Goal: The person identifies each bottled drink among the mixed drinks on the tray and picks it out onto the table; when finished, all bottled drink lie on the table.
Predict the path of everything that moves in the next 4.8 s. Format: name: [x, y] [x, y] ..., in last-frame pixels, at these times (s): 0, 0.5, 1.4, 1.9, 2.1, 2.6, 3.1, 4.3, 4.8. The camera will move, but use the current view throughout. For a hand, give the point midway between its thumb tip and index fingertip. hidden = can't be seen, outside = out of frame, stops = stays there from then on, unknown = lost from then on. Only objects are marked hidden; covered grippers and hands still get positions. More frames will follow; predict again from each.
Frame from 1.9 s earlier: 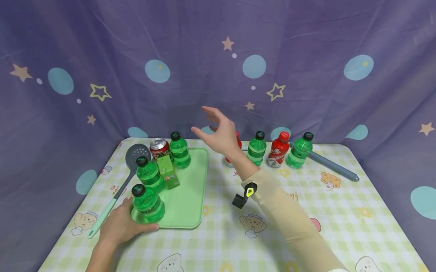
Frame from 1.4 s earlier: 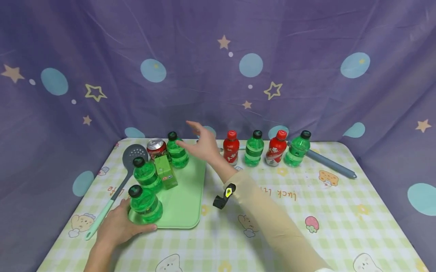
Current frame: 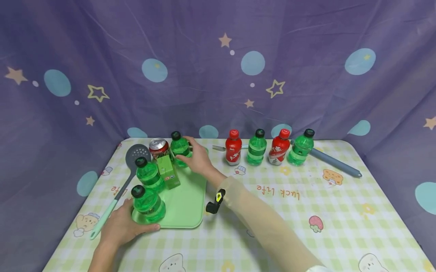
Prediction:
green plastic bottle with black cap: [181, 149] [191, 148] [225, 158] [232, 165] [233, 166] [234, 167] stops
right hand: [175, 145] [184, 144] [219, 156] [227, 161] [228, 162] [228, 164] [228, 164] [213, 143] [170, 163]

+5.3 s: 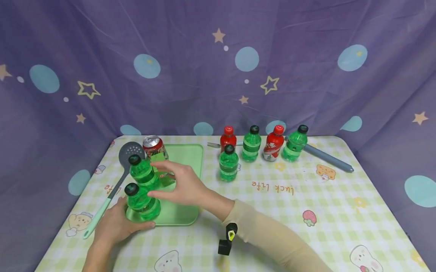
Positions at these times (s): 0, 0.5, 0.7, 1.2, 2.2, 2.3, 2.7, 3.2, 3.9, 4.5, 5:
green plastic bottle with black cap: [142, 202] [142, 202] [142, 202] [142, 202] [156, 186] [162, 181] [191, 166] [228, 149] [253, 150] [257, 158] [255, 161]
right hand: [145, 179] [138, 192] [137, 194] [132, 198] [148, 182] [154, 179] [184, 162] [221, 148] [250, 148] [253, 154] [252, 158]

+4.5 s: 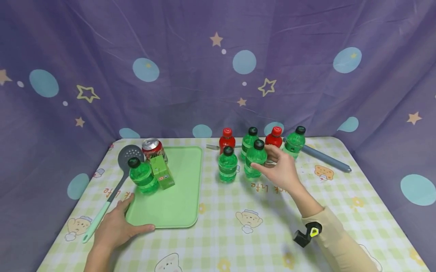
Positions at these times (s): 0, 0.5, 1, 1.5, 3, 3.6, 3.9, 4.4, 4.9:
right hand: [252, 156] [250, 159] [250, 159] [250, 159] [195, 129] [142, 143] [130, 151] [122, 165] [126, 167]

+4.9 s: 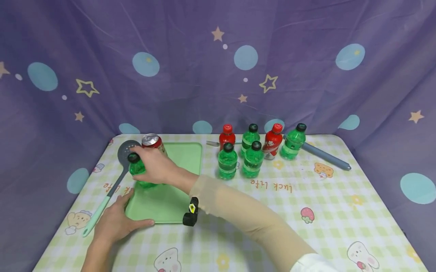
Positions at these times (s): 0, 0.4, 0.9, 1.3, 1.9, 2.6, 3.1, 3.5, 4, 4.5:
green plastic bottle with black cap: [141, 171] [138, 174] [137, 180] [140, 171] [174, 150] [219, 125] [256, 113] [276, 115] [286, 133] hidden
right hand: [126, 163] [127, 171] [125, 179] [129, 169] [164, 145] [209, 117] [251, 103] [272, 103] [282, 122] unknown

